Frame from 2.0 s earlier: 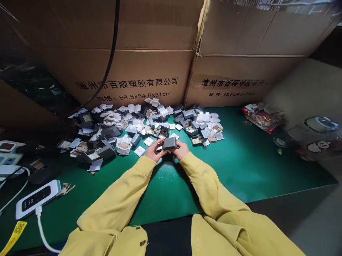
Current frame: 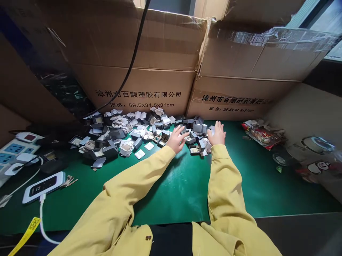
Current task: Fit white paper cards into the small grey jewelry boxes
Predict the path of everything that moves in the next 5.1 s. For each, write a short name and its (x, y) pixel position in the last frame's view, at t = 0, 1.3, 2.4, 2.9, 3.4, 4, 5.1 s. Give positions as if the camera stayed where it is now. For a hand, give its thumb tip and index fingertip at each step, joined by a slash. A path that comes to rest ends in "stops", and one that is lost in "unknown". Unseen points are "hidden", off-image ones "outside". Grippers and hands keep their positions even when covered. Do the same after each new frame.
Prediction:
closed grey jewelry box: (212, 130) (198, 129) stops
hinged grey jewelry box: hidden (159, 146) (156, 151) (147, 150) (138, 146) (112, 143) (130, 145)
left hand: (185, 140)/(190, 135) (159, 158)/(163, 149) (153, 149)/(155, 150) (146, 148)/(149, 149) (136, 144)/(141, 147) (110, 141)/(117, 139) (128, 142)/(132, 142)
right hand: (209, 130)/(213, 123) (161, 148)/(160, 147) (161, 146)/(159, 145) (149, 153)/(143, 155) (143, 148)/(139, 153) (131, 145)/(126, 144) (142, 140)/(137, 138)

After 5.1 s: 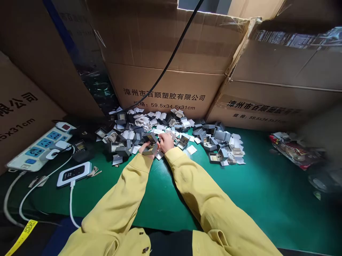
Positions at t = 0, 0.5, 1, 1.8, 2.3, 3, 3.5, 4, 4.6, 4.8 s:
hinged grey jewelry box: (151, 144) (147, 142) (158, 144) (178, 147) (178, 150) (178, 153) (178, 153) (176, 154) (178, 152) (178, 151)
folded white paper insert: hidden (157, 129) (158, 127) (190, 147) (178, 150) stops
right hand: (162, 139)/(157, 137) (155, 130)/(152, 128) (158, 128)/(156, 131) (191, 147)/(192, 146) (181, 151)/(181, 151) (180, 151)/(183, 152) (181, 150)/(178, 150) (176, 153)/(178, 153) (182, 149)/(178, 149) (179, 151)/(175, 150)

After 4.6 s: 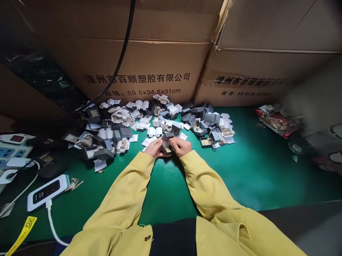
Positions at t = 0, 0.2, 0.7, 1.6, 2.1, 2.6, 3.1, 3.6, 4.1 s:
hinged grey jewelry box: (167, 145) (166, 144) (162, 143) (167, 146) (167, 145) (171, 148) (171, 150) (171, 150) (160, 151)
folded white paper insert: (166, 144) (165, 143) (160, 140) (166, 145) (166, 146) (169, 148) (170, 148) (170, 150) hidden
flat white paper card: (183, 137) (183, 137) (183, 137) (184, 139) (188, 140) (175, 143) (175, 147) hidden hidden
left hand: (164, 140)/(168, 136) (164, 141)/(167, 136) (156, 136)/(161, 134) (162, 139)/(167, 137) (163, 140)/(168, 138) (166, 141)/(171, 140) (168, 143)/(172, 140) (168, 143)/(173, 142) (162, 148)/(162, 144)
right hand: (171, 141)/(167, 142) (168, 144)/(163, 143) (182, 134)/(178, 134) (183, 142)/(185, 132) (187, 139)/(183, 138) (178, 142)/(173, 141) (177, 143)/(172, 141) (176, 142)/(174, 138) (165, 145)/(161, 142)

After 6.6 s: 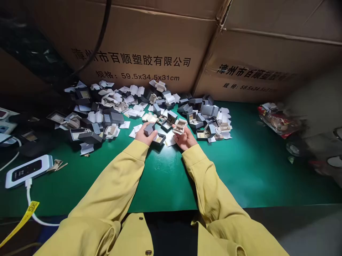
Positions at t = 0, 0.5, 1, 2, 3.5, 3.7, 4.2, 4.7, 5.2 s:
hinged grey jewelry box: hidden (155, 138) (151, 133) (150, 130) (149, 129) (149, 130) (148, 133) stops
folded white paper insert: (180, 127) (173, 130) (159, 130) (157, 132) (157, 130) (157, 131) (156, 132) (156, 133) (156, 137)
right hand: (183, 126)/(176, 124) (176, 129)/(174, 126) (159, 136)/(160, 126) (157, 140)/(158, 130) (156, 138)/(157, 135) (155, 140)/(157, 136) (152, 146)/(152, 142) (154, 148)/(153, 142) (152, 141)/(153, 132)

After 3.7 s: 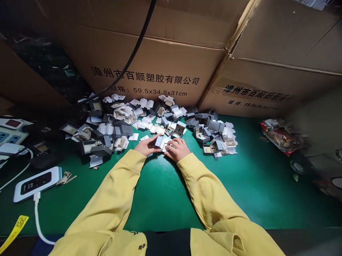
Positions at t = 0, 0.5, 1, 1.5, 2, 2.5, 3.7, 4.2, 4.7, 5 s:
left hand: (161, 151)/(161, 134) (156, 154)/(163, 138) (156, 156)/(164, 141) (161, 155)/(162, 140) (161, 155)/(163, 138) (160, 154)/(163, 138) (158, 152)/(162, 136) stops
right hand: (164, 153)/(166, 149) (162, 160)/(161, 155) (163, 161)/(161, 155) (161, 154)/(163, 145) (163, 153)/(161, 148) (164, 152)/(161, 149) (158, 155)/(159, 151) (158, 154)/(158, 152) (158, 154)/(158, 151) (160, 154)/(159, 149)

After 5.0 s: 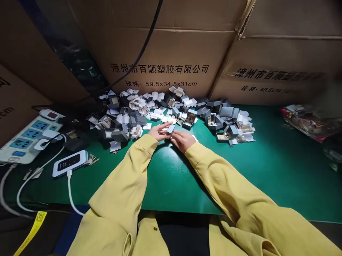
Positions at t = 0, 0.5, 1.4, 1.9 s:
right hand: (172, 141)/(170, 136) (176, 135)/(173, 133) (172, 141)/(173, 137) (171, 142)/(172, 138)

